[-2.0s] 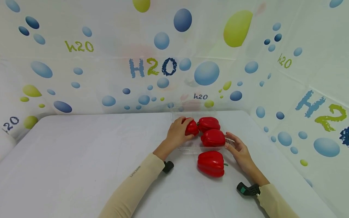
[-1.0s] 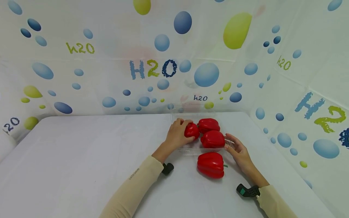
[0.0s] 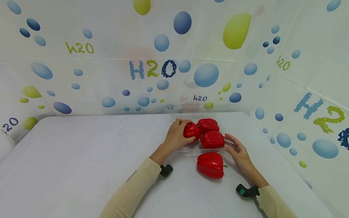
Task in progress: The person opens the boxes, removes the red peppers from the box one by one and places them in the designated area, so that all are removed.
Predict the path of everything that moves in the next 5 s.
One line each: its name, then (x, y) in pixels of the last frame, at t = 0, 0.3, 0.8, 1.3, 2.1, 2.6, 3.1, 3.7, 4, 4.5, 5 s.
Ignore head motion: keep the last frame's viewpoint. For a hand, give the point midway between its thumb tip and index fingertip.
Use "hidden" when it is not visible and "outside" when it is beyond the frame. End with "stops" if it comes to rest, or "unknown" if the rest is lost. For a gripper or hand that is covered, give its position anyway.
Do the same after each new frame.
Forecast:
red bell pepper: (191, 131) (191, 131) (190, 130) (191, 130) (192, 129) (194, 129) (197, 131) (200, 132) (203, 134) (209, 139) (214, 144)

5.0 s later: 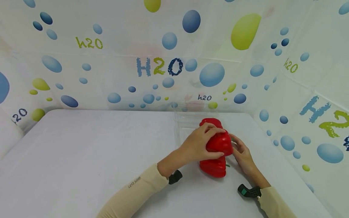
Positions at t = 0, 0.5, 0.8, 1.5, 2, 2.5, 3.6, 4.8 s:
red bell pepper: (219, 143) (223, 149) (226, 152) (231, 160) (234, 166) (236, 173) (239, 186) (237, 198)
left hand: (218, 144) (223, 149) (225, 151) (230, 159) (234, 166) (237, 172) (240, 187) (235, 197)

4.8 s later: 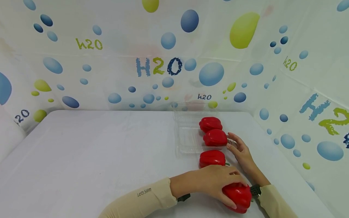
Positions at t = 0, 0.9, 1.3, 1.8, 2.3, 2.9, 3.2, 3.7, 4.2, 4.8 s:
left hand: (235, 196) (233, 197) (233, 199) (234, 199) (234, 200) (235, 194) (233, 182) (228, 169) (221, 158) (217, 150)

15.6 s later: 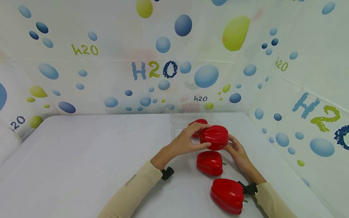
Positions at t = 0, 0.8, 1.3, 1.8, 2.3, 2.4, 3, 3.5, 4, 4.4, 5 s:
red bell pepper: (214, 137) (214, 143) (213, 147) (212, 152) (209, 155) (209, 155) (206, 157) (201, 162) (199, 169) (200, 173) (199, 177)
left hand: (205, 137) (204, 142) (204, 146) (203, 150) (200, 150) (199, 150) (195, 150) (192, 152) (193, 157) (195, 161) (193, 166)

